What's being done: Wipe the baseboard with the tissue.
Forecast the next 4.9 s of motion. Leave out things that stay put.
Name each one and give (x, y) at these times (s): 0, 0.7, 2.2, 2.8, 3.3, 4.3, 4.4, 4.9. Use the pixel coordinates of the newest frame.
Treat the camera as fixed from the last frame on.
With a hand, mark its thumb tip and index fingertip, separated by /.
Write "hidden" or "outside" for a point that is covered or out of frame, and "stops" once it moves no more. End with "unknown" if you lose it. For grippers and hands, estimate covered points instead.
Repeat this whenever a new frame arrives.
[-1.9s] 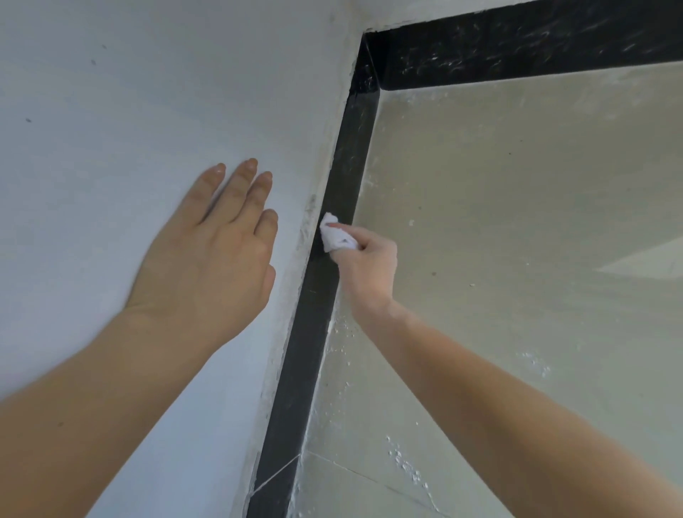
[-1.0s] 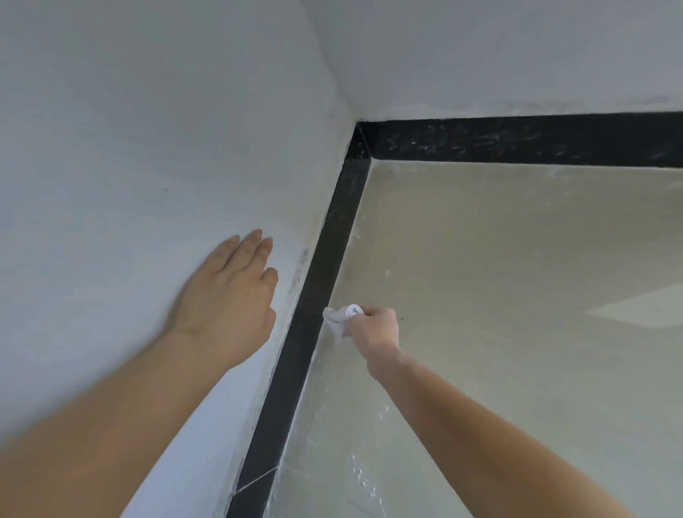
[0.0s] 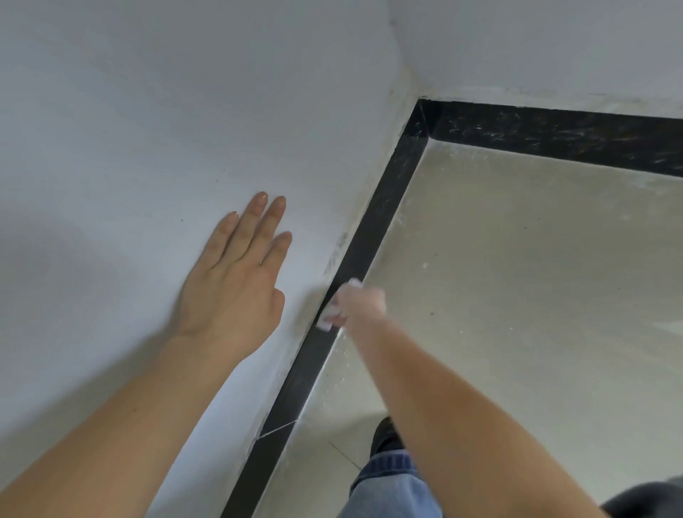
white tissue: (335, 305) (348, 274) (400, 177) (414, 160) (403, 172) (346, 300) (341, 323) (340, 341)
left hand: (261, 281)/(273, 227) (310, 267)/(312, 213) (343, 231)/(337, 177) (341, 228)/(337, 176) (331, 228)/(331, 168) (326, 237)/(334, 179) (328, 234)/(326, 185) (331, 230)/(335, 178)
right hand: (337, 300)/(334, 296) (358, 256)/(357, 260) (398, 183)/(390, 189) (418, 168)/(409, 177) (403, 182)/(396, 181) (348, 289)/(351, 321) (339, 313)/(349, 341) (340, 333)/(342, 345)

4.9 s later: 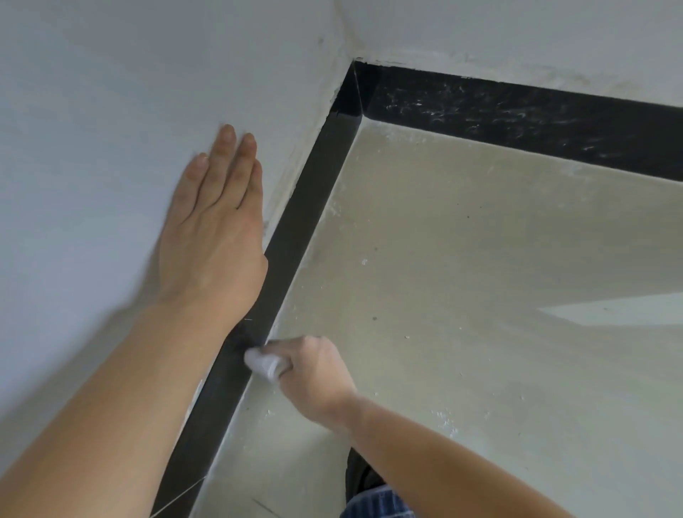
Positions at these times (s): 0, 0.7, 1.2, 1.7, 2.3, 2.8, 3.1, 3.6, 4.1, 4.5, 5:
white tissue: (265, 363) (427, 199) outside outside outside outside outside outside outside outside outside
left hand: (244, 211)/(249, 136) (347, 179)/(336, 91) outside outside outside outside outside outside outside outside outside
right hand: (264, 353)/(266, 369) (433, 203)/(441, 222) outside outside outside outside outside outside outside outside outside

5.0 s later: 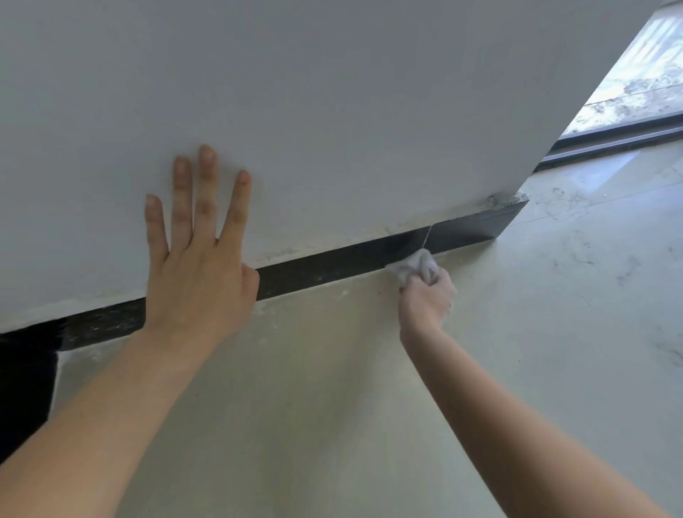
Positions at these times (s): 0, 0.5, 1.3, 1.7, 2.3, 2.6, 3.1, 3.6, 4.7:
white tissue: (415, 267) (314, 278) (289, 296) (335, 281) (227, 319) (239, 295) (182, 334) (244, 302) (97, 355)
left hand: (235, 261)/(236, 166) (178, 258)/(155, 164) (194, 230)/(155, 164) (131, 233)/(73, 164) (134, 241)/(88, 177) (131, 240)/(88, 180) (104, 244)/(40, 184) (71, 251)/outside outside
right hand: (411, 279)/(409, 274) (316, 283)/(320, 286) (291, 301)/(283, 294) (327, 285)/(331, 287) (223, 324)/(223, 323) (233, 297)/(230, 294) (178, 343)/(181, 335) (246, 310)/(239, 308) (98, 362)/(110, 349)

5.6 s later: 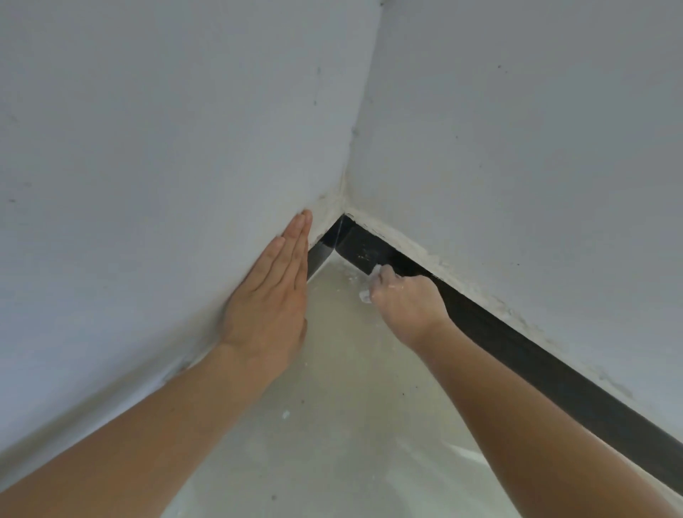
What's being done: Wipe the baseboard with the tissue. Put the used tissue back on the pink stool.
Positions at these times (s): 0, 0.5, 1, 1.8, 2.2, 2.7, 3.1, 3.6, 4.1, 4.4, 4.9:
white tissue: (372, 282) (364, 271) (351, 262) (372, 301) (430, 315) (411, 303) (462, 402) (513, 440) outside hidden hidden
left hand: (303, 292)/(308, 224) (302, 290)/(306, 226) (301, 289)/(305, 226) (298, 294)/(304, 234) (303, 300)/(305, 231) (300, 306)/(305, 234) (301, 312)/(301, 234) (312, 328)/(334, 252) outside/(575, 403) unknown
right hand: (391, 288)/(376, 275) (388, 286)/(375, 279) (369, 275)/(352, 273) (400, 311)/(383, 312) (478, 364)/(447, 337) (447, 312)/(416, 291) (475, 394)/(454, 393) (545, 440)/(522, 440) outside unknown

